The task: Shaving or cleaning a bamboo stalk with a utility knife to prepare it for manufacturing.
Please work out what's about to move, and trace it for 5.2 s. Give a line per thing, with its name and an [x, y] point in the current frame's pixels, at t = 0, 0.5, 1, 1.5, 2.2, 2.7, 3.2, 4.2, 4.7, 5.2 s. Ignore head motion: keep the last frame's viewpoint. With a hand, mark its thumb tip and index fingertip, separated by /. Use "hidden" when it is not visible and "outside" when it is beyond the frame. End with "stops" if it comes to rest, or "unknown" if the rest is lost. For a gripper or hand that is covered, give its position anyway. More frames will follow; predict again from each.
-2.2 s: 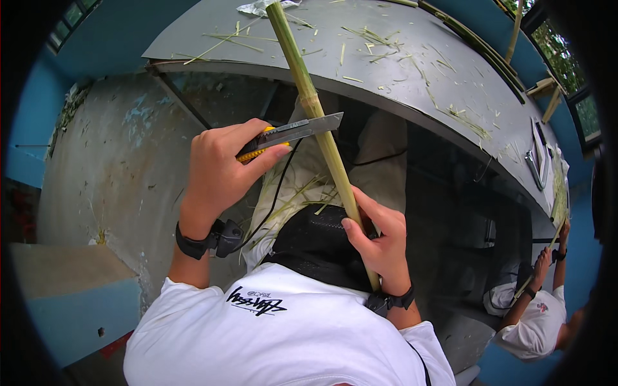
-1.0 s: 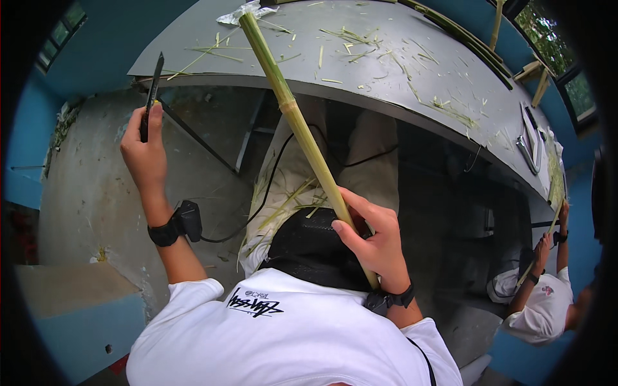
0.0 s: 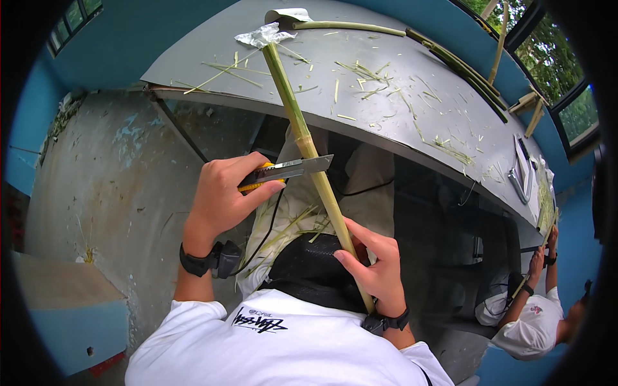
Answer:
green bamboo stalk: [319, 176] [316, 178] [330, 186] [385, 164] [335, 183] [345, 185] [347, 185] [334, 185] [332, 190] [339, 183]
yellow and black utility knife: [282, 171] [272, 163] [132, 127] [266, 154] [300, 179] [310, 171] [318, 159] [306, 145] [297, 141] [145, 87]
left hand: [282, 185]/[265, 170] [276, 177]/[256, 163] [140, 123]/[143, 128] [268, 164]/[254, 162] [305, 192]/[286, 181] [311, 184]/[292, 176] [319, 171]/[299, 165] [310, 158]/[287, 154] [299, 154]/[278, 145] [157, 79]/[151, 93]
right hand: [336, 253]/[341, 214] [333, 253]/[339, 212] [343, 260]/[347, 226] [362, 219]/[382, 182] [329, 242]/[341, 204] [335, 243]/[343, 205] [341, 242]/[340, 202] [335, 250]/[326, 215] [333, 251]/[326, 214] [339, 265]/[327, 225]

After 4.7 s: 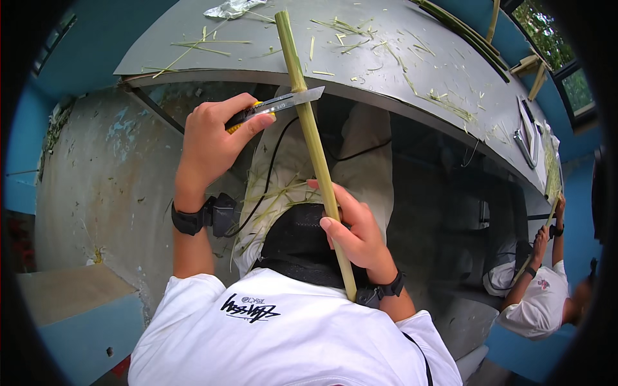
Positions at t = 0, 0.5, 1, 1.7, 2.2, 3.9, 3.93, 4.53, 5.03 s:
green bamboo stalk: [317, 154] [321, 146] [305, 138] [304, 141] [304, 143] [307, 149] [310, 151] [327, 150] [327, 152]
yellow and black utility knife: [272, 106] [116, 81] [238, 95] [256, 110] [141, 63] [253, 103] [264, 111] [295, 163] [306, 194]
left hand: [275, 119]/[254, 113] [126, 71]/[124, 85] [245, 113]/[223, 120] [258, 127]/[235, 119] [147, 82]/[150, 90] [258, 116]/[242, 102] [271, 126]/[256, 107] [292, 182]/[281, 161] [295, 211]/[284, 188]
right hand: [322, 222]/[313, 182] [328, 237]/[312, 194] [321, 230]/[305, 191] [321, 236]/[306, 195] [323, 243]/[304, 208] [316, 225]/[314, 182] [319, 222]/[316, 183] [334, 209]/[333, 201] [339, 216]/[328, 203]

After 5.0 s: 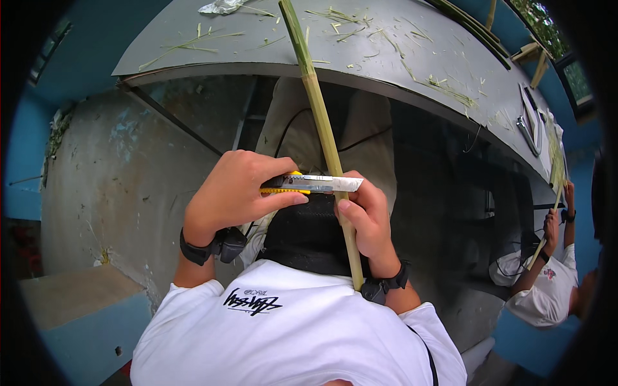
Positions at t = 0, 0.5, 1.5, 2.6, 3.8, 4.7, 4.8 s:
green bamboo stalk: [327, 141] [328, 141] [309, 143] [304, 149] [308, 152] [275, 149] [283, 143]
yellow and black utility knife: [307, 183] [307, 184] [118, 84] [251, 108] [257, 105] [67, 116] [102, 98]
left hand: [297, 201]/[286, 178] [303, 204]/[283, 183] [131, 84]/[130, 105] [255, 125]/[232, 125] [263, 117]/[235, 127] [76, 111]/[75, 130] [107, 98]/[106, 118]
right hand: [341, 204]/[331, 192] [343, 206]/[329, 192] [330, 219]/[321, 211] [328, 218]/[321, 211] [314, 211]/[321, 208] [304, 228]/[317, 225] [308, 223]/[317, 222]

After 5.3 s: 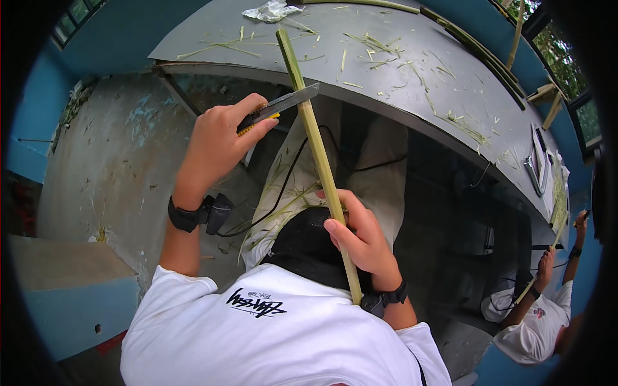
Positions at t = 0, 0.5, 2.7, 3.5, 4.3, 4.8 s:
green bamboo stalk: [322, 162] [331, 160] [320, 144] [322, 157] [318, 153] [316, 160]
yellow and black utility knife: [274, 107] [280, 107] [172, 56] [267, 110] [268, 120] [268, 128]
left hand: [271, 123]/[260, 108] [275, 123]/[265, 110] [177, 61]/[166, 78] [259, 117]/[233, 115] [267, 132]/[241, 132] [265, 140]/[237, 138]
right hand: [327, 222]/[320, 202] [340, 208]/[326, 185] [347, 224]/[333, 198] [339, 228]/[327, 203] [340, 226]/[328, 196] [337, 227]/[327, 198]

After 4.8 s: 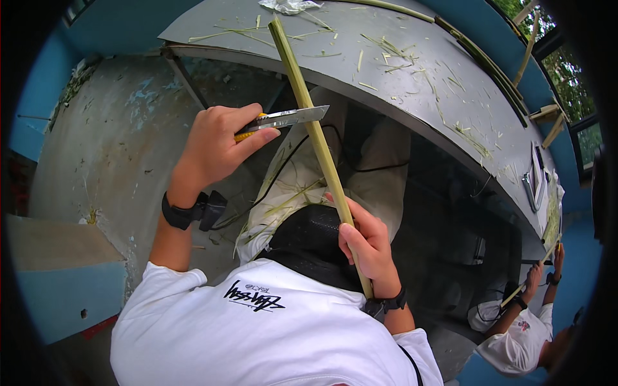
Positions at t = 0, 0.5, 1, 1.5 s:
green bamboo stalk: [323, 157] [319, 155] [322, 156] [311, 158]
yellow and black utility knife: [278, 120] [279, 122] [281, 120] [180, 28]
left hand: [275, 132]/[245, 127] [281, 134]/[245, 132] [284, 130]/[247, 130] [188, 37]/[168, 61]

